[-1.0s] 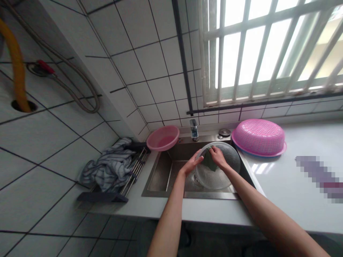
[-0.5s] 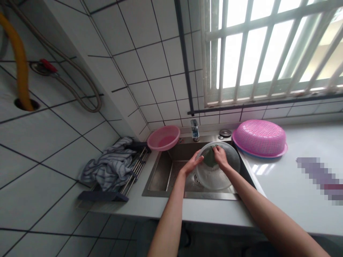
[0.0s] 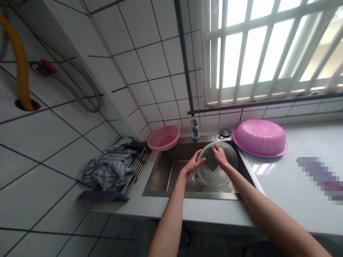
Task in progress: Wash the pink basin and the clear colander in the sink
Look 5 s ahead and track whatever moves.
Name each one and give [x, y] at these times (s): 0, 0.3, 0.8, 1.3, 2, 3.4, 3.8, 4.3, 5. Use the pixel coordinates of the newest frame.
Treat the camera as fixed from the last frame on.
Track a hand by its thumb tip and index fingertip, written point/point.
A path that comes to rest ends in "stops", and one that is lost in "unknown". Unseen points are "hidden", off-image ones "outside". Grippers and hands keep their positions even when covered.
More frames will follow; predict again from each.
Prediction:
green scouring pad: [211, 160] [204, 170] [205, 163] [206, 164] [207, 171] [208, 158] [206, 166] [208, 167] [206, 161]
left hand: [205, 159]/[204, 151] [205, 158]/[199, 148] [203, 156]/[205, 151] stops
right hand: [211, 147]/[210, 150] [200, 161]/[200, 164] [201, 158]/[199, 160] [201, 157]/[201, 160] [201, 158]/[201, 160] [211, 147]/[211, 151] [202, 155]/[202, 158] [201, 155]/[201, 159] [209, 149]/[208, 153]

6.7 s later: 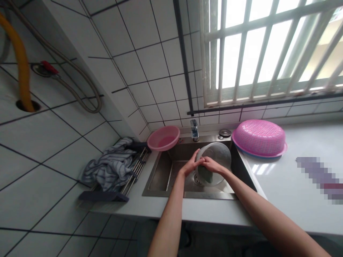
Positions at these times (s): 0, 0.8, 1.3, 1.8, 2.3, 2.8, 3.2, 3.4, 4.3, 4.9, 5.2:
green scouring pad: [205, 172] [208, 162] [206, 169] [206, 168] [203, 167] [201, 168] [201, 165] [204, 163] [200, 167] [203, 168] [205, 158]
right hand: [201, 163]/[201, 164] [207, 151]/[207, 154] [203, 155]/[201, 158] [202, 156]/[201, 158] [200, 158]/[199, 160] [199, 159]/[199, 163] [198, 160]/[198, 163] [204, 154]/[203, 157] [197, 163]/[198, 167] [199, 160]/[200, 163] [204, 153]/[203, 156]

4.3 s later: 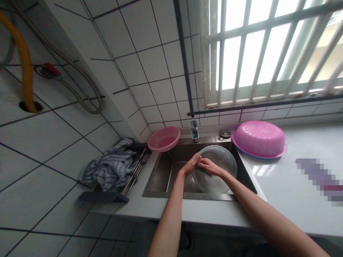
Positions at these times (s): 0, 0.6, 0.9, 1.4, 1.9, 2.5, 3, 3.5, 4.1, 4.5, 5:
green scouring pad: [200, 168] [203, 169] [205, 158] [208, 159] [208, 160] [206, 160] [208, 157] [205, 163] [207, 159] [207, 162] [206, 165]
right hand: [197, 164]/[198, 167] [199, 161]/[200, 164] [204, 154]/[203, 156] [210, 149]/[209, 153] [209, 151]/[208, 153] [207, 152]/[206, 155] [211, 147]/[210, 151] [205, 153]/[204, 156] [205, 152]/[205, 155] [207, 150]/[207, 154] [206, 152]/[205, 155]

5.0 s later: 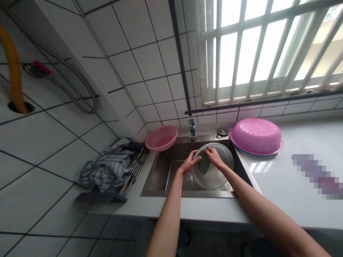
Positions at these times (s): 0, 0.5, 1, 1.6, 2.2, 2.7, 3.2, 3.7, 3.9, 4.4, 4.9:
green scouring pad: [204, 163] [201, 166] [204, 175] [203, 171] [202, 168] [203, 159] [206, 158] [206, 159] [203, 157] [204, 160] [204, 163]
right hand: [204, 151]/[203, 154] [203, 153]/[202, 155] [197, 163]/[196, 164] [199, 158]/[197, 160] [202, 154]/[200, 156] [200, 155]/[199, 157] [206, 148]/[206, 151] [205, 149]/[204, 152] [200, 153]/[201, 157] [203, 150]/[203, 153] [203, 151]/[203, 155]

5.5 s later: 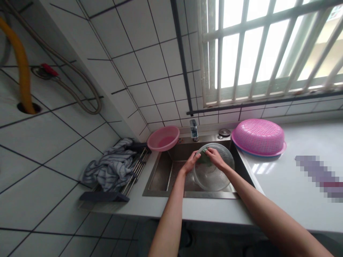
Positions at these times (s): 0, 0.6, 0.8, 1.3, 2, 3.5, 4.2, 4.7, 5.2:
green scouring pad: [204, 157] [205, 162] [206, 171] [204, 168] [207, 159] [205, 159] [206, 170] [207, 163] [207, 159]
right hand: [203, 152]/[204, 156] [202, 155]/[202, 158] [197, 160]/[197, 163] [199, 157]/[199, 160] [210, 147]/[210, 151] [202, 154]/[202, 157] [201, 159]/[198, 161] [203, 153]/[202, 157] [206, 150]/[206, 154]

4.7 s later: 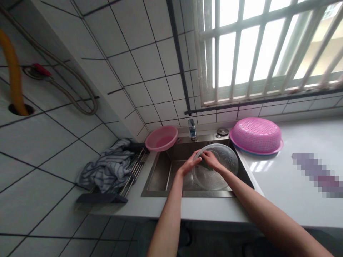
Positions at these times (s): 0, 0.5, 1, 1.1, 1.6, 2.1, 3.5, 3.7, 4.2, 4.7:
clear plastic colander: [215, 167] [216, 166] [215, 165] [215, 166] [211, 160] [215, 164] [215, 166] [214, 165] [216, 164] [216, 161]
green scouring pad: [205, 162] [205, 158] [206, 157] [205, 162] [203, 169] [203, 159] [203, 159] [203, 158] [205, 154] [207, 153]
right hand: [201, 153]/[200, 156] [204, 149]/[204, 154] [206, 148]/[205, 152] [200, 153]/[198, 155] [198, 161]/[196, 163] [200, 155]/[200, 157] [204, 151]/[204, 152] [202, 150]/[203, 157] [209, 146]/[209, 148] [208, 145]/[208, 148]

